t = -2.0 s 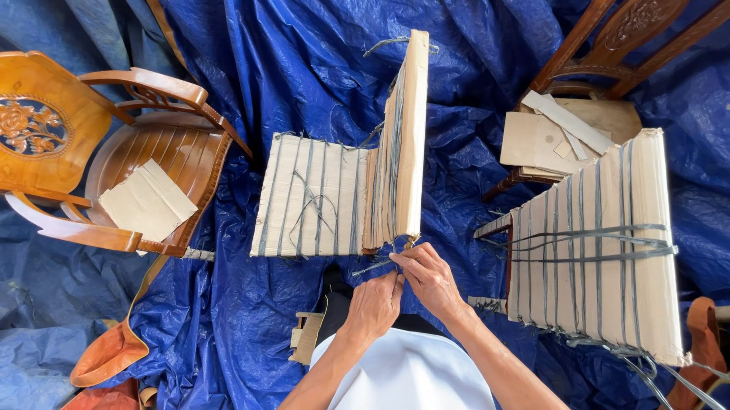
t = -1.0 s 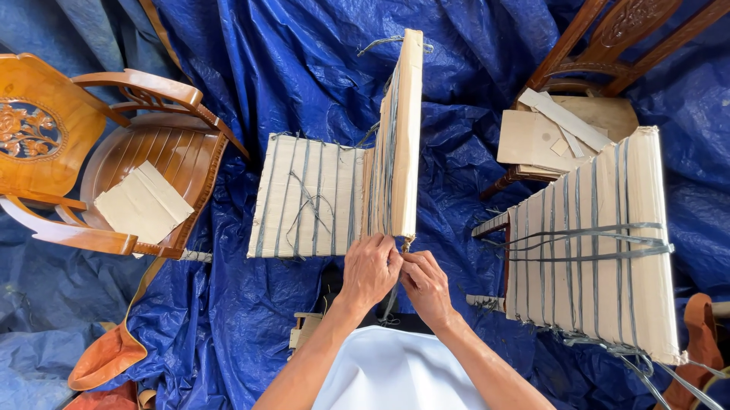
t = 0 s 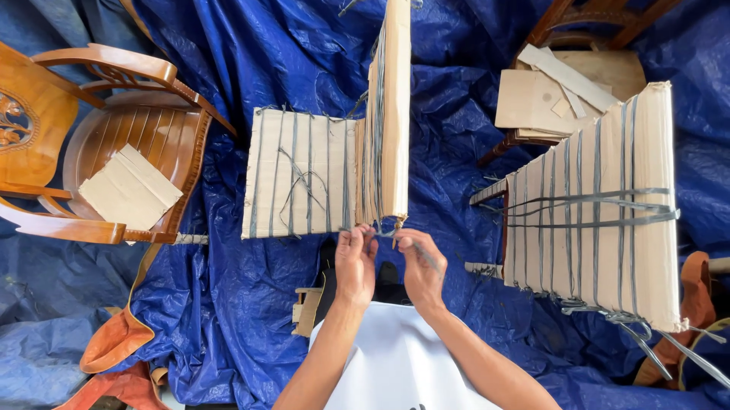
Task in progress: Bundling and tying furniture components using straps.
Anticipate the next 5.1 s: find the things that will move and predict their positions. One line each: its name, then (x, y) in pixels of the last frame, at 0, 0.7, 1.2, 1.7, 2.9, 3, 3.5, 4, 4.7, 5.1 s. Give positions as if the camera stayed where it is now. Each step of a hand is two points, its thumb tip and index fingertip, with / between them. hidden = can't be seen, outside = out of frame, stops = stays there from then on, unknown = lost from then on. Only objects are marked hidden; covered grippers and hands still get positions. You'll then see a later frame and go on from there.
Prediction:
left hand: (357, 229)/(361, 233) (349, 214)/(354, 217) (353, 215)/(357, 219) (353, 217)/(357, 222) (379, 246)/(389, 228) (383, 243)/(389, 229) (392, 239)/(387, 237) (392, 237)/(390, 239) (364, 228)/(366, 225) (354, 258)/(357, 258)
right hand: (405, 239)/(400, 235) (412, 229)/(404, 221) (400, 242)/(400, 231) (404, 241)/(398, 233) (398, 251)/(390, 240) (400, 252)/(392, 241) (401, 241)/(405, 232) (395, 245)/(402, 241) (401, 253)/(414, 237) (437, 246)/(443, 236)

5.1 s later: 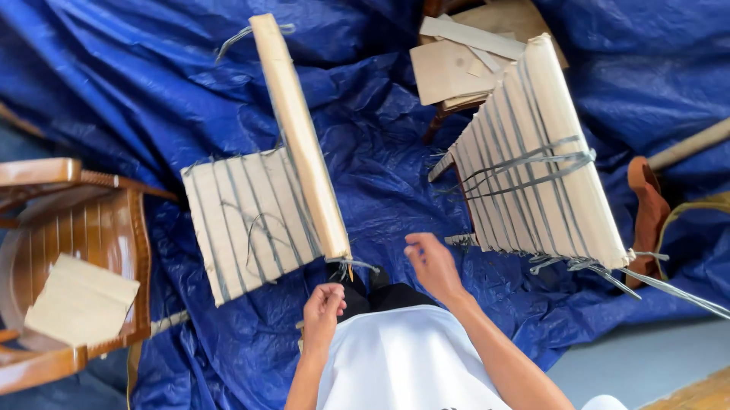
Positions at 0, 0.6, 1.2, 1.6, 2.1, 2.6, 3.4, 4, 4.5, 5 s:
grey plastic strap: hidden (561, 166) (561, 166) (573, 166) (726, 206) (506, 307) (420, 293) (359, 198) (275, 39) (306, 110)
left hand: (337, 291)/(340, 289) (357, 297)/(356, 298) (454, 264)/(452, 265) (479, 245)/(475, 245) (578, 236)/(565, 208) (444, 306)/(431, 306) (405, 297)/(377, 245) (291, 226)/(291, 234) (202, 56)/(204, 68) (260, 112)/(263, 119)
right hand: (410, 251)/(412, 239) (621, 170)/(613, 149) (639, 140)/(632, 132) (609, 164)/(610, 159) outside (572, 305)/(560, 314) (453, 286)/(451, 296) (414, 172)/(413, 174) (357, 21)/(359, 25) (372, 95)/(376, 100)

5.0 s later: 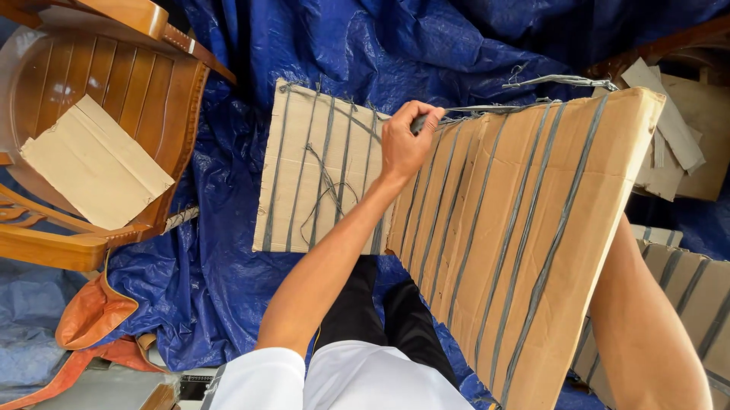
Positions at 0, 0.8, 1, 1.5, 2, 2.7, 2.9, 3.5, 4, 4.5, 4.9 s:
grey plastic strap: (473, 109) (481, 157) (472, 185) (461, 217) (451, 326) (434, 330) (443, 345) (452, 352) (454, 355) (444, 348) (448, 366)
left hand: (441, 109)/(433, 114) (452, 224)/(450, 230) (452, 259)/(446, 268) (456, 308)/(450, 312) (442, 333)/(442, 334) (436, 321)/(441, 320) (443, 335)/(447, 331) (454, 342)/(455, 336) (451, 357)/(448, 350) (440, 353)/(442, 351) (457, 395)/(455, 390)
right hand: (547, 123)/(547, 132) (524, 204)/(519, 212) (500, 228)/(495, 233) (465, 282)/(458, 285) (451, 344)/(446, 340) (407, 388)/(409, 390) (411, 398)/(408, 391) (462, 388)/(460, 381) (467, 377)/(463, 367) (467, 368)/(464, 359) (462, 371)/(457, 359)

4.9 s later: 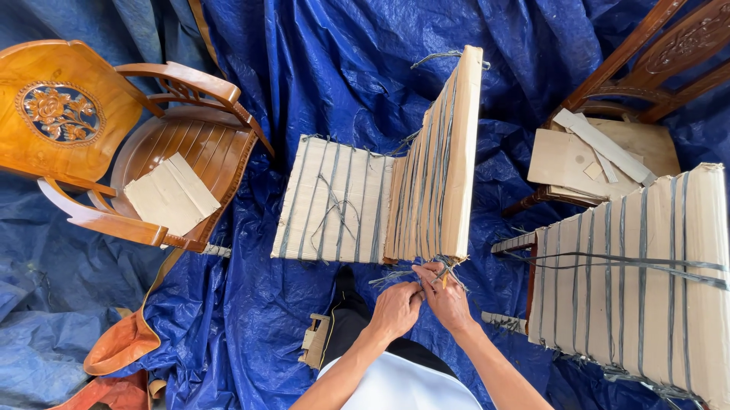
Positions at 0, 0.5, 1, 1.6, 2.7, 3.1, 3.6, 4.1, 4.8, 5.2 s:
grey plastic strap: (411, 274) (417, 276) (422, 276) (426, 273) (422, 263) (424, 263) (417, 263) (411, 259) (418, 255) (427, 254)
left hand: (419, 295)/(418, 297) (414, 277)/(411, 279) (413, 269)/(419, 260) (418, 274)/(414, 277) (392, 249)/(396, 250) (389, 249)/(394, 256) (391, 241)/(387, 252) (406, 260)/(399, 260) (396, 248)/(390, 248) (416, 250)/(414, 245)
right hand: (423, 281)/(416, 267) (423, 283)/(418, 272) (426, 286)/(420, 273) (425, 283)/(426, 271) (441, 275)/(441, 278) (438, 280)/(434, 282) (438, 277)/(436, 277) (480, 272)/(489, 265) (429, 254)/(427, 261) (431, 254)/(424, 259)

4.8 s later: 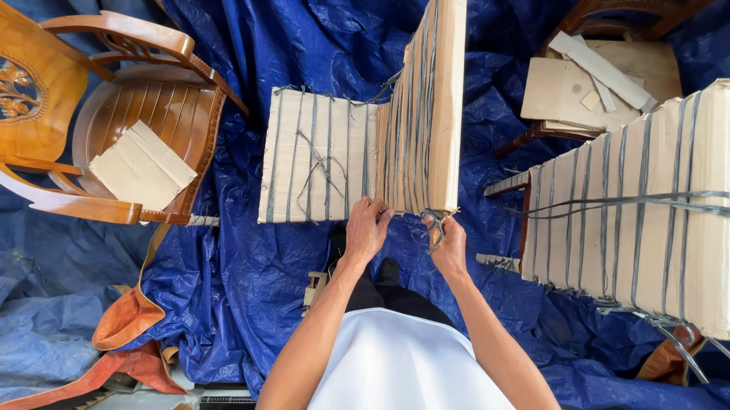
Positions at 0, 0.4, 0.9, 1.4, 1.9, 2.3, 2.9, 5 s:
grey plastic strap: (415, 215) (427, 213) (424, 221) (421, 227) (420, 226) (419, 225) (421, 229) (432, 238)
left hand: (391, 209)/(385, 210) (413, 210)/(410, 205) (412, 213)/(409, 212) (414, 215)/(417, 222) (411, 220)/(412, 221) (412, 223)/(405, 221) (412, 229)/(410, 226) unknown
right hand: (427, 213)/(425, 220) (429, 214)/(422, 218) (420, 228)/(414, 232) (416, 228)/(414, 235) (421, 222)/(418, 226) (418, 220)/(415, 223) (422, 220)/(413, 227) (433, 264)/(429, 263)

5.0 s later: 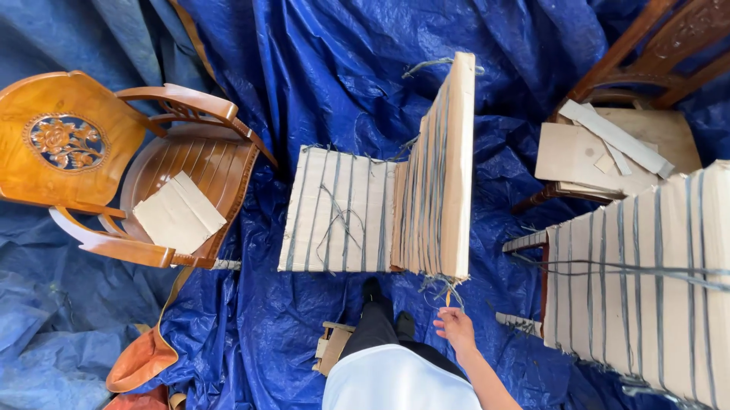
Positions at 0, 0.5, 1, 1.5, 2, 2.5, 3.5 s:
grey plastic strap: (650, 271) (650, 271) (650, 271) (666, 271) (669, 387) (517, 331) (464, 318)
right hand: (443, 312)/(440, 310) (442, 298)/(441, 296) (674, 283)/(688, 271) (694, 292)/(705, 290) (580, 378)/(572, 372) (561, 347)/(556, 364) (522, 325)/(514, 343)

